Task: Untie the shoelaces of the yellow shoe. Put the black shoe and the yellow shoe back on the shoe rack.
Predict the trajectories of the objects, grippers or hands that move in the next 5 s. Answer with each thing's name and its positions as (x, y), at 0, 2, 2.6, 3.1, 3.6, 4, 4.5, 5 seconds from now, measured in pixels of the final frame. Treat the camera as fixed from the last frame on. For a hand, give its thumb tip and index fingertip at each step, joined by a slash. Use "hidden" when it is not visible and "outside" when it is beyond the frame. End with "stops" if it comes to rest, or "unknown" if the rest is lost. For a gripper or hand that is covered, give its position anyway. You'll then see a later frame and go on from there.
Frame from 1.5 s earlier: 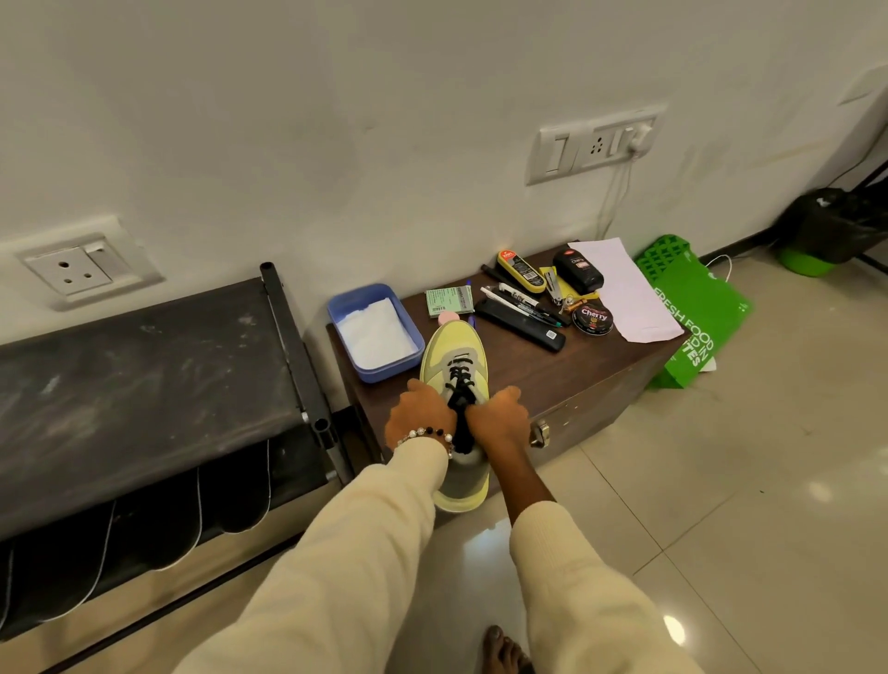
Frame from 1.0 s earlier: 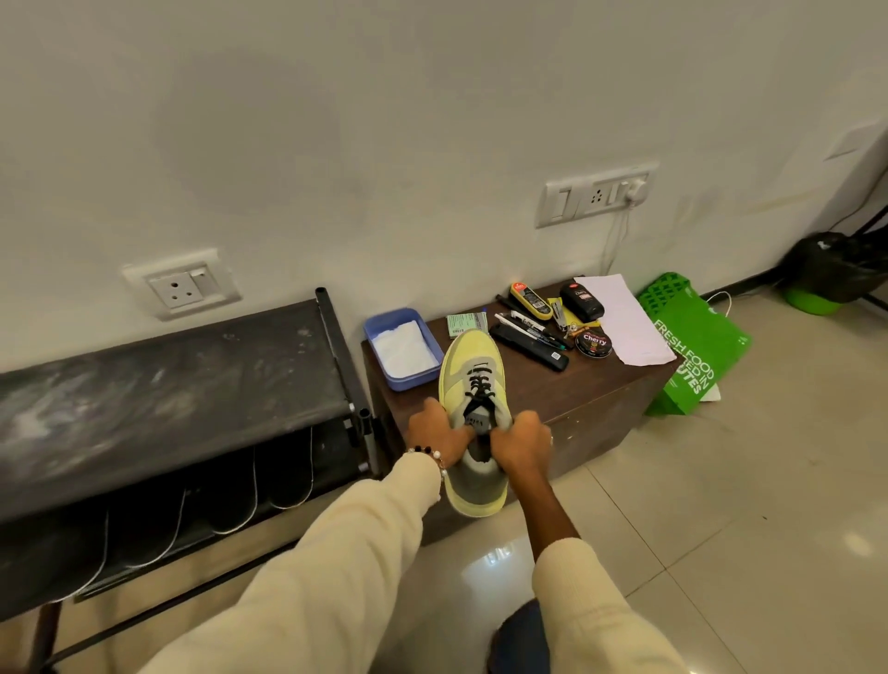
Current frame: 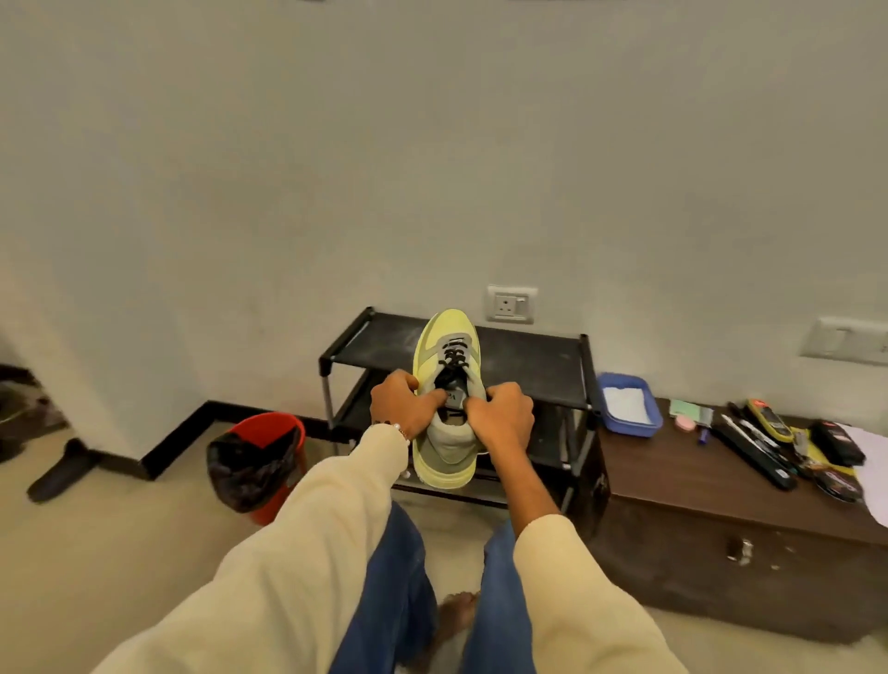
yellow sneaker: (448, 396) (151, 672) (193, 630) (193, 630) (193, 630) (193, 630) hidden hidden
right hand: (466, 400)/(474, 409) outside (236, 618)/(228, 623) (363, 467)/(357, 468) (533, 448)/(523, 445) (611, 484)/(603, 478) outside outside

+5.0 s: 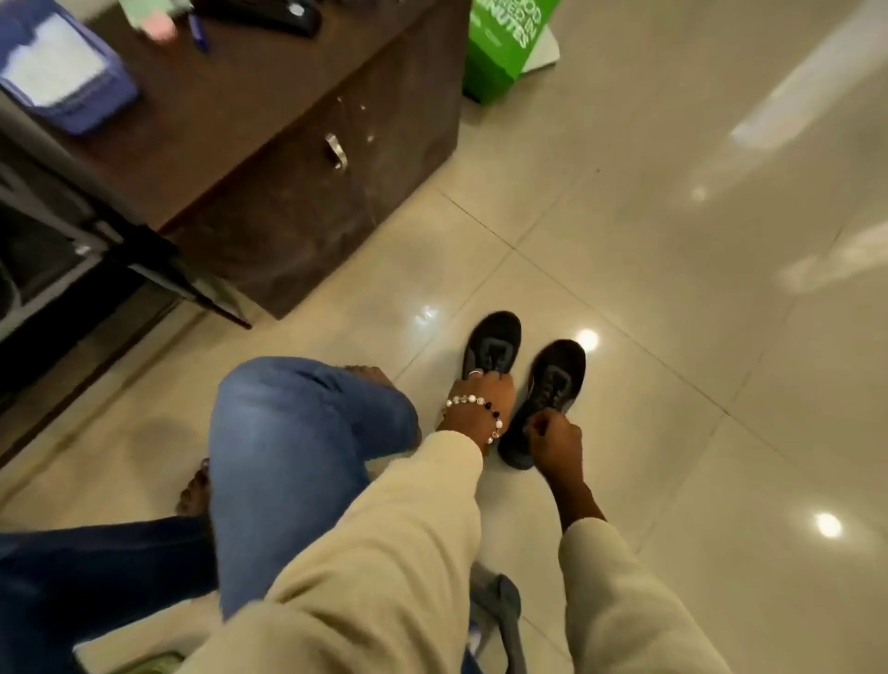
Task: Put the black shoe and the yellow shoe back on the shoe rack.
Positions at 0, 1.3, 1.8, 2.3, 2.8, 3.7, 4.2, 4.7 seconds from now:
black sneaker: (491, 350) (476, 335) (379, 170) outside outside outside outside outside
black sneaker: (549, 392) (534, 364) (459, 177) outside outside outside outside outside
left hand: (496, 405)/(498, 382) (492, 372)/(500, 331) (351, 241)/(352, 226) outside outside outside outside outside
right hand: (529, 427)/(531, 426) (510, 399)/(529, 375) (427, 258)/(427, 216) outside outside outside outside outside

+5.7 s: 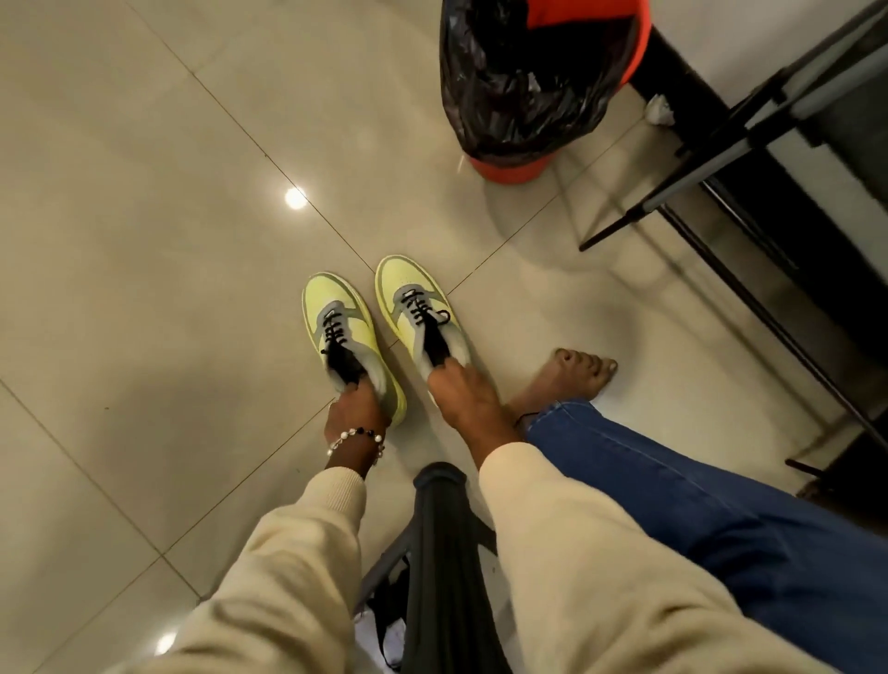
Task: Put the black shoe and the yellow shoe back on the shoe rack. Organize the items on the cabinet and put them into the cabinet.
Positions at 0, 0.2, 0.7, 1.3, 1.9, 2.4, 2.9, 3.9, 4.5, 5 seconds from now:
yellow sneaker: (347, 345) (346, 352) (373, 194) hidden outside outside outside outside stops
yellow sneaker: (420, 320) (426, 328) (497, 208) outside outside outside outside outside stops
left hand: (381, 417)/(364, 388) (366, 404)/(359, 384) (408, 354)/(399, 291) unknown
right hand: (451, 385)/(438, 362) (463, 361)/(450, 335) (697, 362)/(665, 316) unknown

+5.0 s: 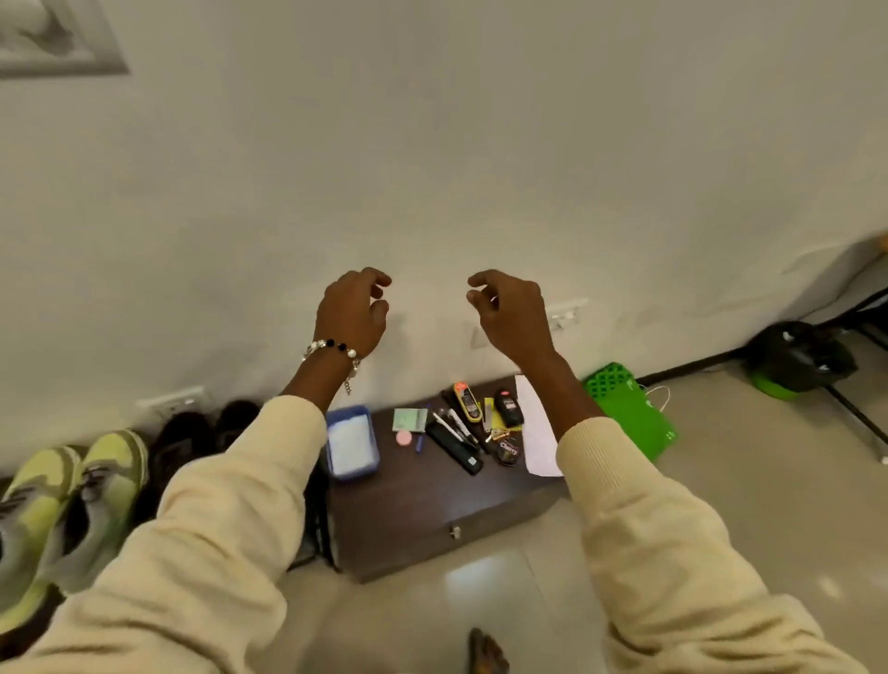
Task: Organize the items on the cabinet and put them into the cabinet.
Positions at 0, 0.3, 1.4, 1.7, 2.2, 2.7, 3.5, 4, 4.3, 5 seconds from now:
cabinet door with metal handle: (409, 553) (409, 553) (416, 554) (429, 568) (430, 612) (402, 661) (388, 669) stops
plain brown cabinet door: (511, 514) (511, 514) (511, 514) (511, 514) (511, 514) (511, 514) (511, 514) (522, 533) (566, 543) (600, 534)
left hand: (379, 302)/(384, 283) (450, 375)/(455, 365) (453, 527)/(456, 539) (448, 535)/(465, 551) (448, 601)/(444, 606) (394, 661)/(386, 637) (471, 538)/(454, 518) (493, 554)/(503, 566) (576, 599)/(580, 590) (599, 583)/(606, 569)
right hand: (473, 293)/(472, 284) (513, 356)/(507, 353) (472, 531)/(466, 532) (476, 531)/(475, 534) (477, 616)/(475, 610) outside/(411, 672) (508, 540)/(505, 546) (547, 517)/(553, 530) (575, 551)/(581, 552) (628, 549)/(631, 553)

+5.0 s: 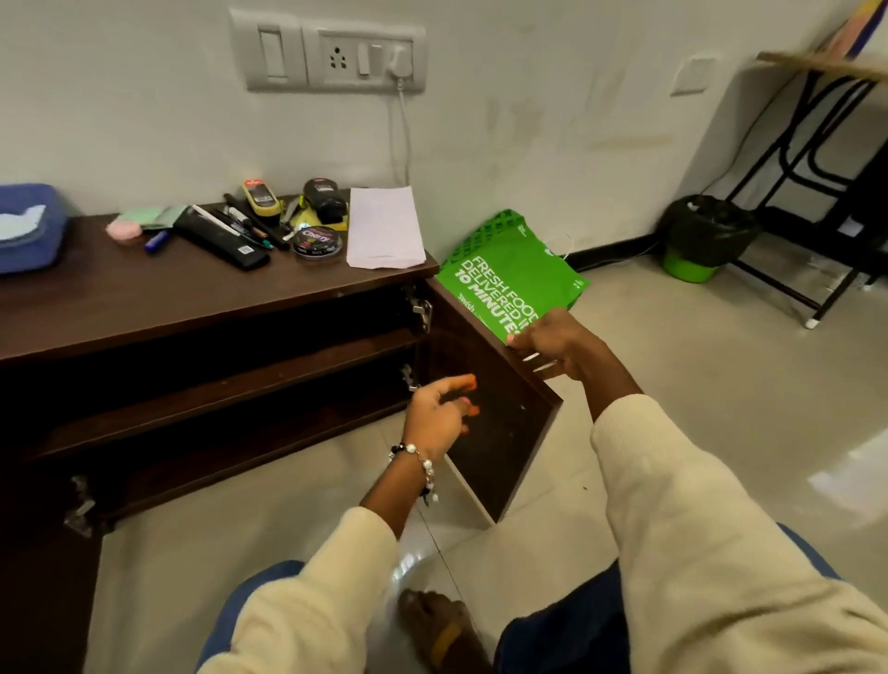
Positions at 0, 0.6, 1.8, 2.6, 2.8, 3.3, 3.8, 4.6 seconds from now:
plain brown cabinet door: (493, 403) (459, 392) stops
pale pink envelope: (384, 227) (384, 227) (388, 220) (400, 210) (403, 213) (401, 210) (422, 202) (423, 212)
yellow sticky note pad: (314, 221) (314, 221) (314, 221) (314, 221) (314, 221) (314, 221) (314, 221) (327, 208)
black shoe shine case: (325, 199) (325, 199) hidden (307, 192) (308, 179) (303, 179) (364, 192) (358, 210)
left hand: (461, 401)/(471, 377) (296, 237)/(295, 236) (317, 207)/(308, 183) (334, 195)/(334, 203) (327, 198)/(325, 199) (314, 207)/(307, 189) (379, 211)/(365, 189) (326, 210)/(301, 215)
right hand: (506, 342)/(512, 348) (408, 237)/(433, 236) (409, 220)/(422, 217) (419, 212)/(430, 210) (421, 214)/(431, 213) (418, 211)/(429, 210) (441, 205)/(447, 204) (441, 206)/(453, 207)

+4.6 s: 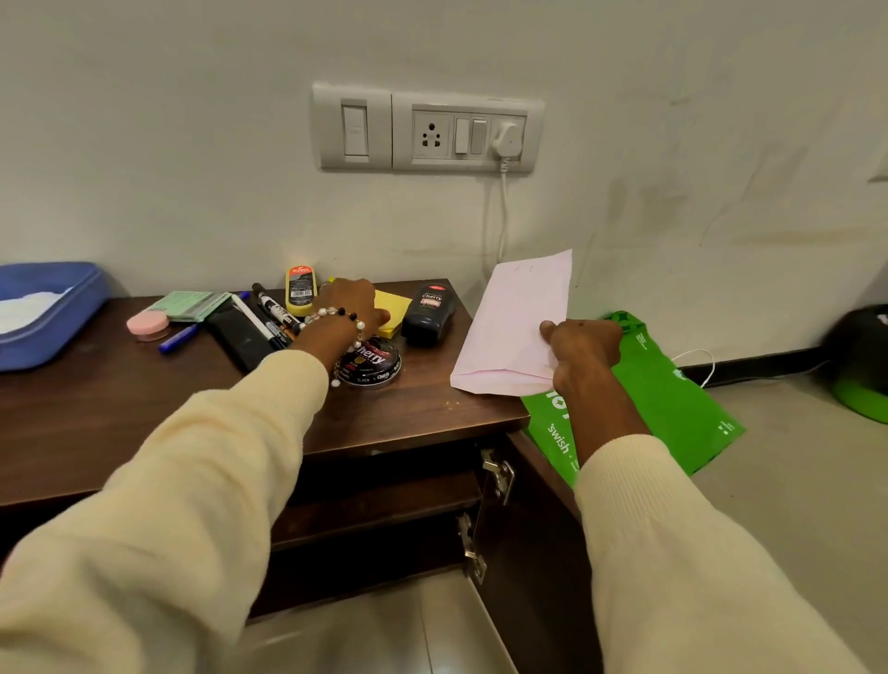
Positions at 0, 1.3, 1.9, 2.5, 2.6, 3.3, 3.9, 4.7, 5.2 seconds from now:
pale pink envelope: (515, 327) (502, 303) outside (397, 531) (399, 522) (415, 472) (419, 468) (412, 490) (412, 490)
yellow sticky note pad: (390, 310) (310, 306) outside (259, 514) (275, 509) (314, 490) stops
left hand: (388, 312)/(357, 316) (271, 285)/(281, 296) (231, 632)/(226, 618) (259, 484)/(263, 476) (274, 481)/(274, 478) (318, 483)/(297, 451) (317, 485)/(299, 462) (387, 372)/(343, 342) (398, 372)/(346, 337)
right hand: (543, 325)/(558, 325) (532, 352)/(524, 334) outside (436, 514)/(432, 493) (439, 508)/(440, 488) (386, 486)/(383, 462) (399, 479)/(403, 474) (415, 338)/(444, 341) (417, 317)/(452, 319)

